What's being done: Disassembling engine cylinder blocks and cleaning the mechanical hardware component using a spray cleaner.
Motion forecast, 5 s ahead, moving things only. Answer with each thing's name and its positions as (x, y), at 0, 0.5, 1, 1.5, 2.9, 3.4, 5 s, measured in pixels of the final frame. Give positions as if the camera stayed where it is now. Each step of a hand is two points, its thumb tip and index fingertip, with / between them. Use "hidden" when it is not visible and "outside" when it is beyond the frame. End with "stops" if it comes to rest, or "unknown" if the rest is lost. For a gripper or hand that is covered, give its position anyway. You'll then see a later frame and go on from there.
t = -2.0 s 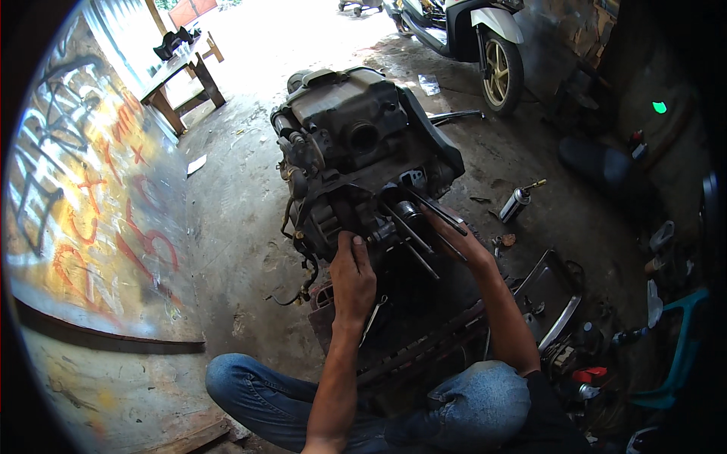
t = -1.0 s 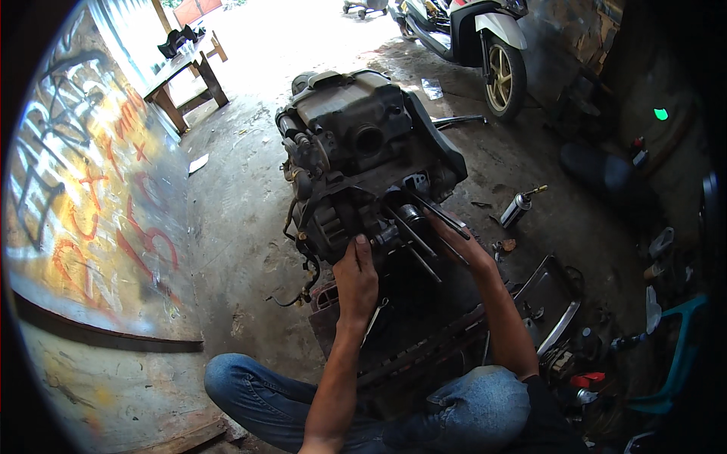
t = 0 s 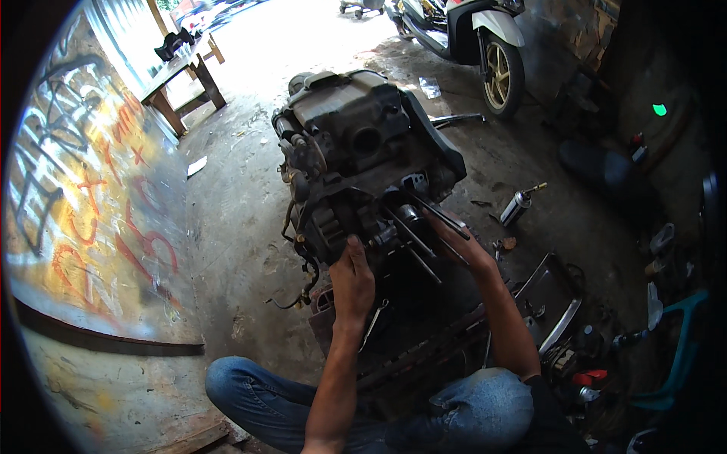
left hand: (358, 241)/(363, 260) (360, 239)/(365, 259) (359, 236)/(366, 257) (358, 236)/(362, 255) (380, 311)/(372, 304) (355, 253)/(349, 247) (351, 249)/(348, 242)

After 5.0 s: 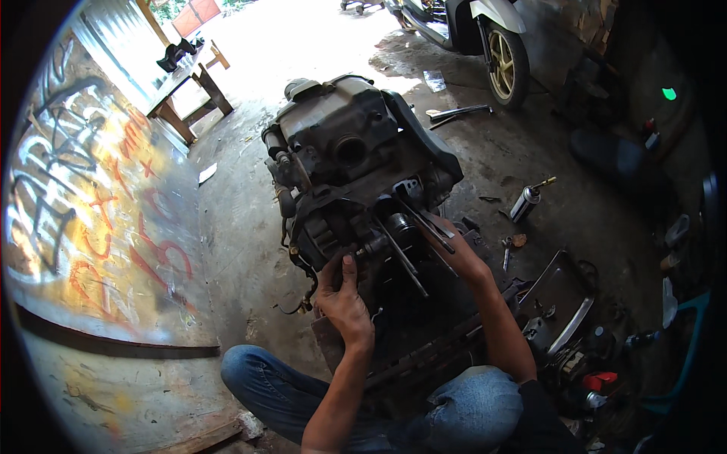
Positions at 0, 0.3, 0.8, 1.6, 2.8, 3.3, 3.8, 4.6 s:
left hand: (346, 259)/(345, 251) (343, 263)/(341, 257) (352, 258)/(350, 255) (343, 261)/(340, 256) (360, 265)/(349, 253) (341, 259)/(342, 256) (321, 263)/(331, 259) (306, 260)/(301, 253)
right hand: (425, 241)/(414, 214) (421, 238)/(416, 217) (420, 237)/(415, 218) (422, 245)/(416, 217) (419, 233)/(413, 216) (420, 225)/(420, 210) (477, 283)/(481, 263) (468, 428)/(486, 409)

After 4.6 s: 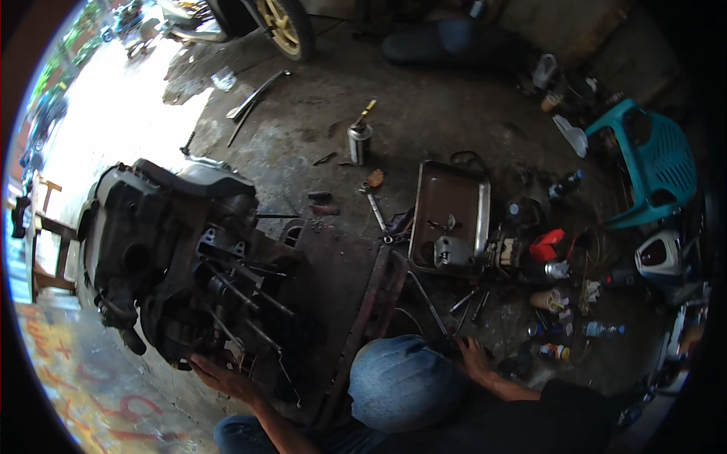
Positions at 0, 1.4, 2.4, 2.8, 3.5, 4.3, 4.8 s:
blue spray cleaner can: hidden hidden hidden (583, 254) outside (239, 436) (234, 414)
small metal engine part: hidden hidden hidden hidden (231, 366) (276, 382) (202, 386)
left hand: (194, 357)/(191, 348) (195, 363)/(200, 346) (194, 352)/(202, 338) (188, 346)/(198, 332) (225, 376)/(233, 354) (273, 390)/(263, 375) (192, 391)/(198, 382)
right hand: (457, 359)/(458, 335) (526, 242)/(529, 240) (583, 192)/(595, 175) (589, 232)/(611, 203) (262, 395)/(235, 332) (271, 394)/(238, 365) (254, 389)/(228, 366)

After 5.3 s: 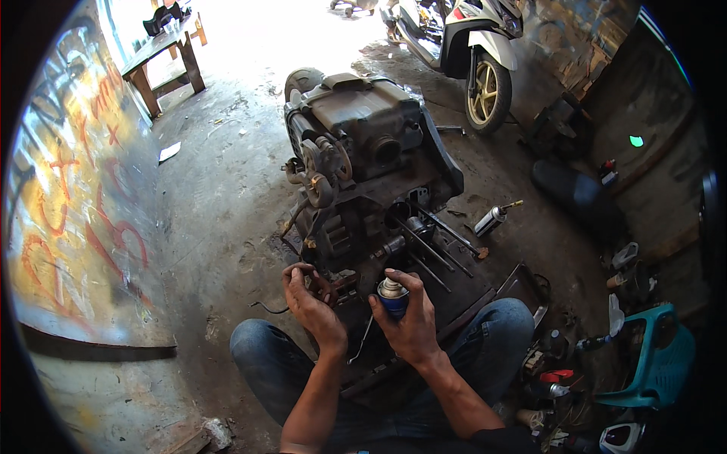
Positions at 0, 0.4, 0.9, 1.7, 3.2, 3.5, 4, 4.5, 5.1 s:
blue spray cleaner can: (393, 300) (396, 296) (391, 296) (593, 316) (560, 317) stops
left hand: (294, 273)/(307, 272) (294, 273)/(309, 273) (295, 274)/(309, 273) (298, 272)/(316, 270) (353, 255)/(362, 279) (362, 247)/(368, 272) (369, 254)/(360, 247) (368, 259)/(356, 256) (383, 262)/(370, 256)
right hand: (374, 301)/(395, 270) (379, 296)/(398, 268) (376, 296)/(393, 268) (604, 308)/(620, 309) (487, 243)/(484, 228) (437, 232)/(436, 220) stops

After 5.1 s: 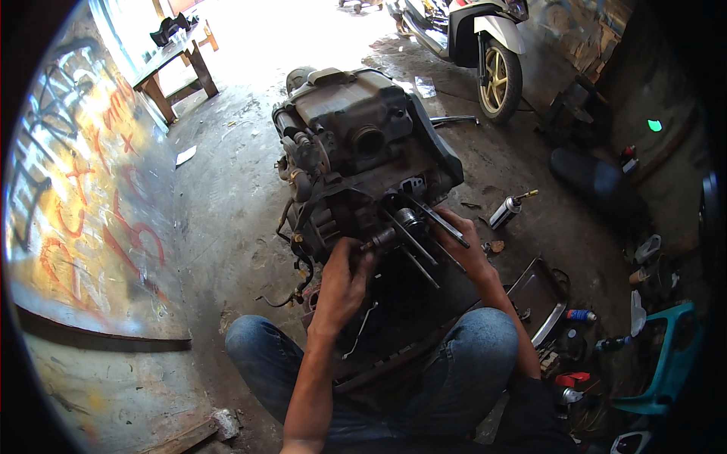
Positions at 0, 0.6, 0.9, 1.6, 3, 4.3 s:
left hand: (374, 256)/(363, 250) (364, 246)/(363, 250) (377, 253)/(360, 242) (383, 238)/(389, 237) (393, 246)/(389, 234) (399, 249)/(395, 234)
right hand: (434, 230)/(431, 212) (434, 230)/(430, 212) (434, 230)/(431, 212) (438, 226)/(435, 214) (433, 224)/(430, 223) (379, 250)/(369, 238)

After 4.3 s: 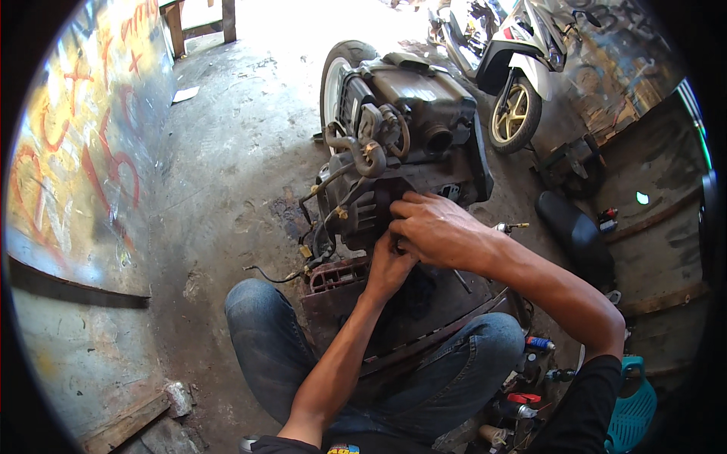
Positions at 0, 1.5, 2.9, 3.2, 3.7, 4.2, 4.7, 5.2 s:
left hand: (421, 248)/(417, 232) (415, 244)/(417, 232) (399, 227)/(417, 230) (399, 227)/(417, 230) (397, 225)/(417, 229) (385, 224)/(417, 228) (379, 227)/(409, 225) (387, 239)/(393, 225)
right hand: (412, 245)/(404, 231) (410, 238)/(407, 218) (466, 229)/(461, 230) (462, 222)/(458, 231) (462, 232)/(458, 223) (456, 232)/(452, 223) (461, 227)/(454, 218) (462, 228)/(459, 221)

